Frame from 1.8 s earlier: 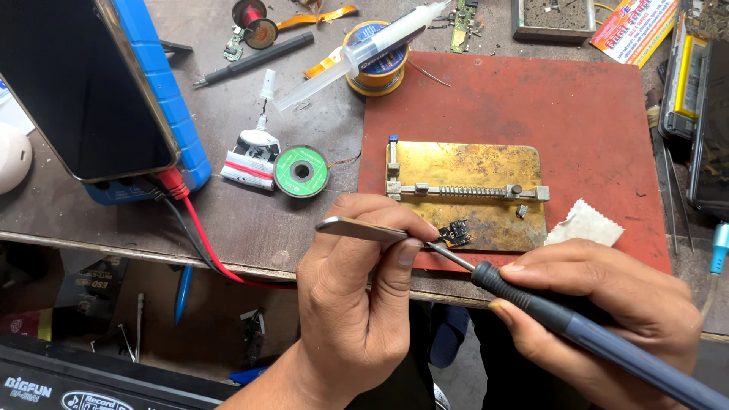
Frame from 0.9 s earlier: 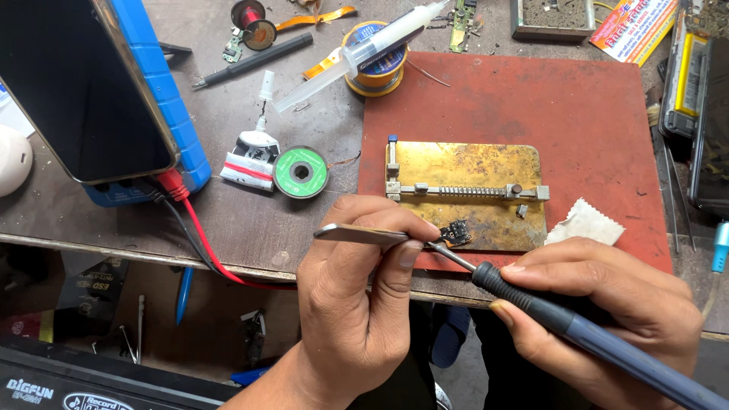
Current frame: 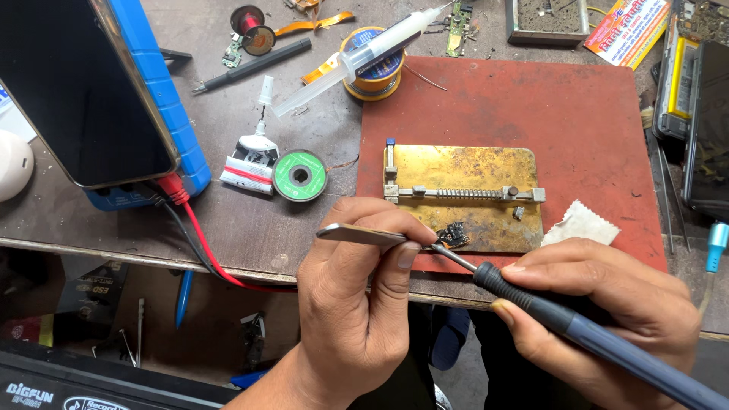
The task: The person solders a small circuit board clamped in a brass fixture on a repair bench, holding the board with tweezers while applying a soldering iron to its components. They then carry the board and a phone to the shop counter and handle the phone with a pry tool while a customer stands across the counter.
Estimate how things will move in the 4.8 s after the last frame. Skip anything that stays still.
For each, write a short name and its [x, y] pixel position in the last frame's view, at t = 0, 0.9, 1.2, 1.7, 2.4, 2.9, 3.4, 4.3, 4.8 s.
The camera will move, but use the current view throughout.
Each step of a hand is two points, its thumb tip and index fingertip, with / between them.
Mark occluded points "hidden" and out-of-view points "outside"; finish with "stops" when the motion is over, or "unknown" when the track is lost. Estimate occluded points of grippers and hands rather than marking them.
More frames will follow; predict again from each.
blue-grey soldering iron: [575, 328] [573, 328] [574, 328] [572, 327] [563, 335] [561, 336] [562, 335] stops
right hand: [508, 308]/[519, 268] [504, 308]/[516, 269] [505, 307]/[516, 267] [503, 307]/[514, 266] [497, 313]/[507, 269] [494, 313]/[506, 269] unknown

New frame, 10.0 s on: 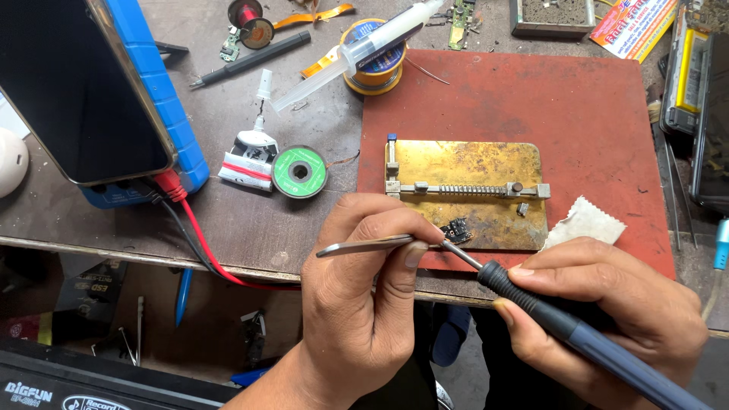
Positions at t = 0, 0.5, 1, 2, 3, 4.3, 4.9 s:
blue-grey soldering iron: [575, 333] [573, 332] [579, 331] [607, 304] [636, 164] outside outside
metal tweezers: [372, 244] [372, 243] [373, 244] [379, 206] [405, 136] [392, 130] [394, 139]
small black circuit board: [456, 231] [455, 230] [455, 230] [449, 225] [489, 188] stops
left hand: [419, 235]/[424, 237] [417, 235]/[424, 237] [418, 236]/[425, 238] [411, 211]/[423, 205] [422, 146]/[433, 139] [420, 123]/[428, 118] [412, 146]/[421, 141]
right hand: [507, 312]/[522, 268] [503, 308]/[520, 267] [512, 308]/[525, 269] [532, 270]/[551, 242] [572, 128]/[593, 114] outside outside

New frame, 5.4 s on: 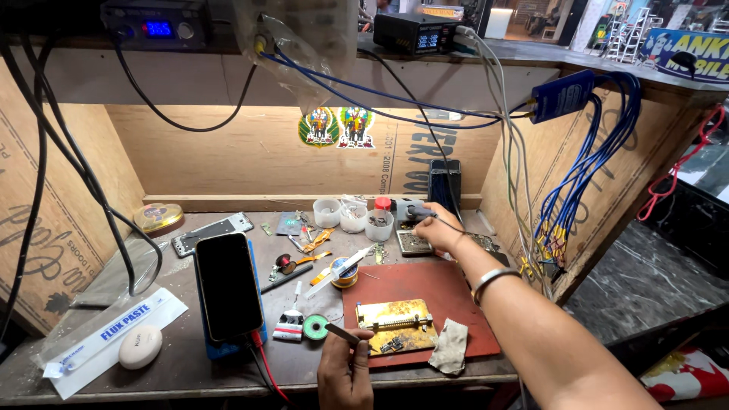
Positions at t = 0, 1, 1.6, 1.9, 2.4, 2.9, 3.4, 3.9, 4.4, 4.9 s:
metal tweezers: [347, 336] [343, 326] [351, 310] [351, 312] [351, 318] [344, 336] [348, 345] [348, 351] stops
left hand: [361, 340]/[367, 334] [366, 331]/[366, 327] [375, 318]/[370, 314] [376, 322]/[372, 317] [377, 326]/[372, 324] [370, 343]/[364, 339] [368, 349]/[362, 344] [371, 355]/[364, 350] stops
right hand: [397, 222]/[406, 195] [450, 301]/[448, 294] [445, 289]/[446, 286] [444, 292]/[446, 290] [443, 309]/[444, 303] [431, 326]/[426, 321] [432, 327]/[426, 319] [429, 312]/[423, 303] [416, 327]/[422, 325] [419, 321]/[420, 317]

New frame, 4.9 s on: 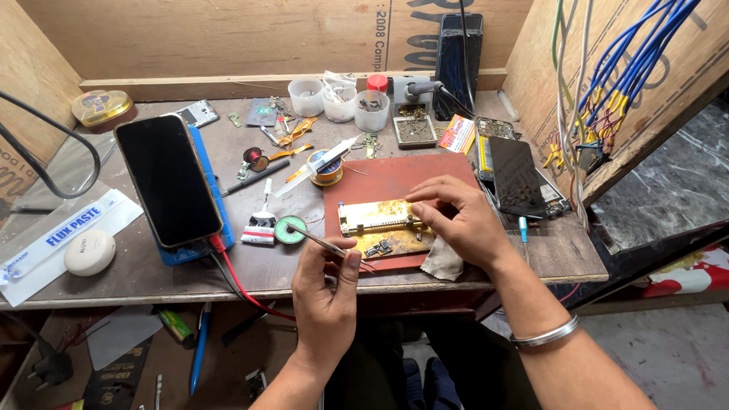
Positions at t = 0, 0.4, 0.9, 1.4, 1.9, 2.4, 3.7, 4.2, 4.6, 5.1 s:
metal tweezers: [331, 247] [332, 247] [332, 248] [332, 248] [333, 248] [332, 247] [337, 247] [328, 244] [321, 254] [324, 262]
right hand: [413, 213]/[415, 210] [411, 216]/[413, 211] [409, 218]/[415, 215] [409, 217]/[412, 210] [406, 219]/[416, 215] [409, 217]/[413, 211] [414, 219]/[415, 213] [411, 235]/[405, 210] [401, 259]/[388, 234] [397, 265]/[393, 253]

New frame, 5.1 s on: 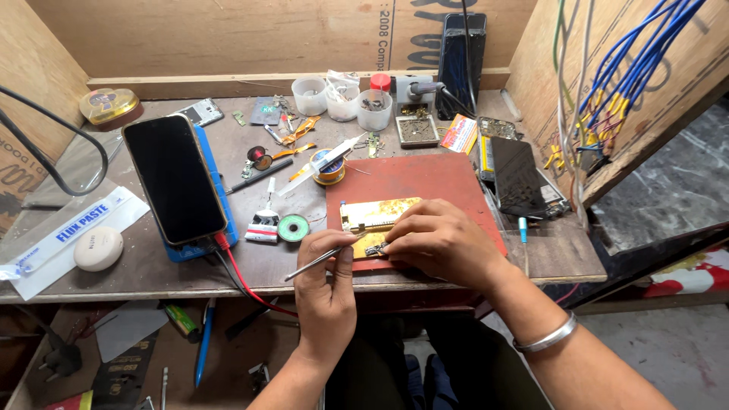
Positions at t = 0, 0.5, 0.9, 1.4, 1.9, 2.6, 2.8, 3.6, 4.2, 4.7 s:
metal tweezers: [320, 260] [340, 265] [348, 201] [368, 213] [392, 203] stops
small black circuit board: [377, 248] [406, 188] [399, 184] [404, 180] [437, 174] [427, 230] [430, 231] [411, 251] [404, 243] [402, 238]
left hand: [350, 247]/[352, 240] [355, 246]/[360, 239] [340, 211]/[352, 210] [359, 203]/[366, 193] [392, 248]/[392, 242] [417, 254]/[417, 237] [419, 259]/[423, 240] [402, 263]/[401, 252] [389, 258]/[390, 249] [388, 257]/[390, 246]
right hand: [394, 263]/[390, 251] [416, 202]/[417, 196] [406, 196]/[409, 191] [411, 192]/[416, 187] [442, 193]/[449, 188] [434, 246]/[437, 233] [435, 248]/[436, 235] [416, 282]/[410, 257] [559, 286]/[559, 279] [533, 219]/[539, 218]

